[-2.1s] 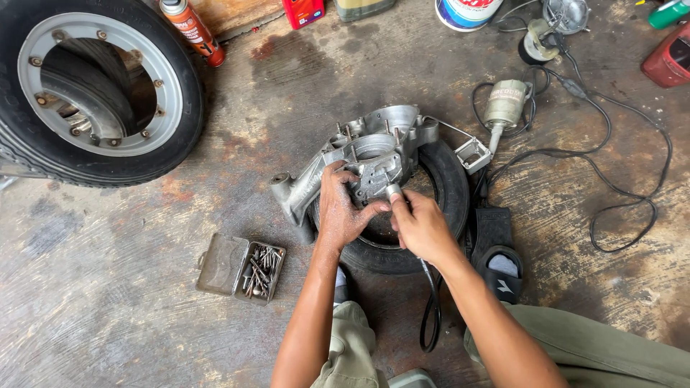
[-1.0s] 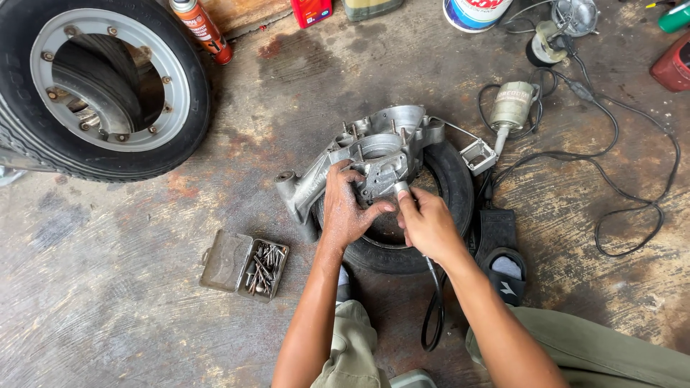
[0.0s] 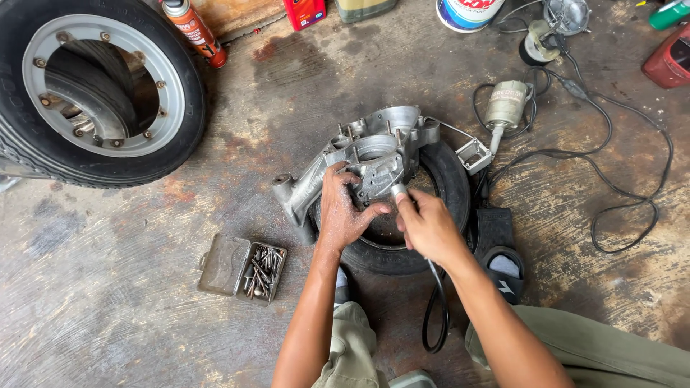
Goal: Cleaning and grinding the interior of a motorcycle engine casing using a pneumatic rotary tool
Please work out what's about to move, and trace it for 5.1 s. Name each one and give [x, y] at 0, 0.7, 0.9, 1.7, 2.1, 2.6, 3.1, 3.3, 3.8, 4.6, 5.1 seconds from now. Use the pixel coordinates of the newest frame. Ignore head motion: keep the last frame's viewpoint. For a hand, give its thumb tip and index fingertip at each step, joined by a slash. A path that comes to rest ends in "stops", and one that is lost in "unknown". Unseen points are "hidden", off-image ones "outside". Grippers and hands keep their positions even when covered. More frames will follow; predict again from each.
silver aluminum engine casing: [362, 161] [374, 159] [379, 156] [380, 156] [378, 161] [381, 162] [374, 173] [378, 176] [384, 174] [390, 164] [383, 163]
silver rotary tool handpiece with black flexible shaft: [403, 203] [421, 216] [421, 216] [420, 216] [427, 217] [434, 216] [446, 208] [458, 207] [466, 205] [461, 217] [427, 225]
left hand: [392, 211]/[356, 184] [392, 201]/[359, 184] [394, 195]/[359, 180] [392, 193]/[361, 174] [393, 189]/[349, 143] [363, 164]/[349, 152] [370, 192]/[355, 161] [369, 200]/[361, 167] [360, 201]/[366, 174] [376, 165]/[361, 182] [364, 194]/[374, 166]
right hand: [403, 201]/[395, 205] [422, 211]/[410, 216] [421, 211]/[410, 215] [418, 219]/[415, 199] [424, 217]/[423, 199] [430, 212]/[426, 202] [448, 204]/[461, 193] [466, 202]/[471, 195] [470, 210]/[481, 177] [443, 212]/[474, 191] [412, 221]/[418, 197]

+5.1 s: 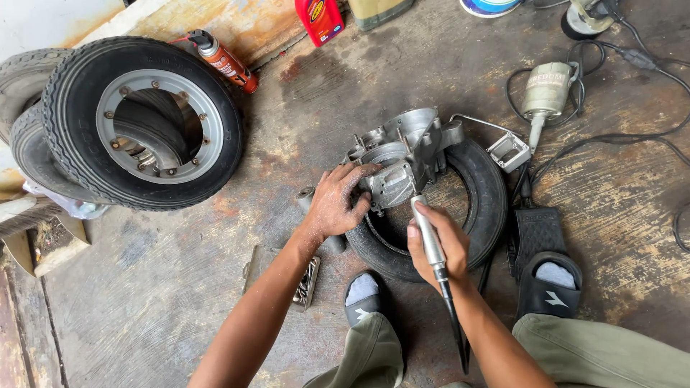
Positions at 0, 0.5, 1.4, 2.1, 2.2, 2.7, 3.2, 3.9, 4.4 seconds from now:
silver aluminum engine casing: [385, 167] [385, 169] [410, 172] [409, 145] [410, 139] [409, 130] [402, 151] [386, 161] [394, 176]
silver rotary tool handpiece with black flexible shaft: [428, 230] [460, 209] [467, 193] [473, 157] [479, 149] [465, 151] [458, 153] [438, 144] [421, 155]
left hand: [368, 200]/[376, 171] [367, 201]/[369, 155] [451, 147]/[421, 150] [416, 127]/[409, 127] [414, 116]/[406, 121] [398, 132]/[399, 128] [387, 139]/[392, 138] [373, 154]/[369, 144] [370, 170]/[367, 155]
right hand: [413, 226]/[417, 201] [443, 206]/[460, 180] [459, 184]/[471, 174] [453, 143]/[460, 128] [464, 133]/[472, 117] [445, 150]/[456, 125] [439, 146]/[447, 124] [411, 139]/[415, 113] [400, 157]/[403, 134]

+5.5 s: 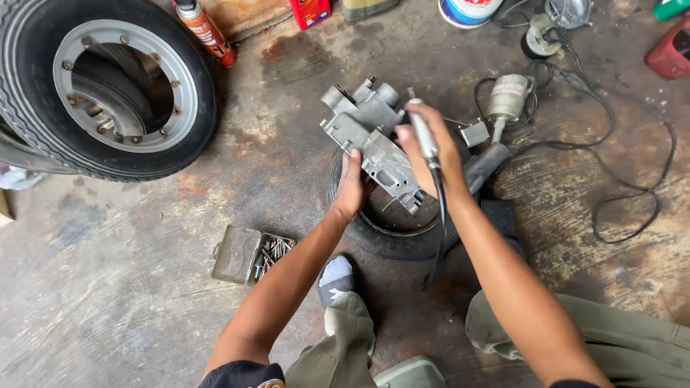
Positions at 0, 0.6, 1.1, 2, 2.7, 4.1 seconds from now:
silver aluminum engine casing: [377, 149] [370, 145] [361, 168] [353, 156] [356, 145] [355, 145]
silver rotary tool handpiece with black flexible shaft: [423, 130] [452, 185] [379, 148] [401, 199] [409, 220] [402, 219]
left hand: [355, 149]/[347, 150] [345, 153]/[352, 150] [340, 173]/[354, 181] [375, 220]/[355, 190] [395, 209]/[374, 186] [409, 215]/[380, 186]
right hand: [404, 132]/[410, 107] [439, 183]/[437, 154] [361, 157]/[354, 128] [390, 205]/[374, 169] [399, 219]/[391, 193] [392, 221]/[389, 198]

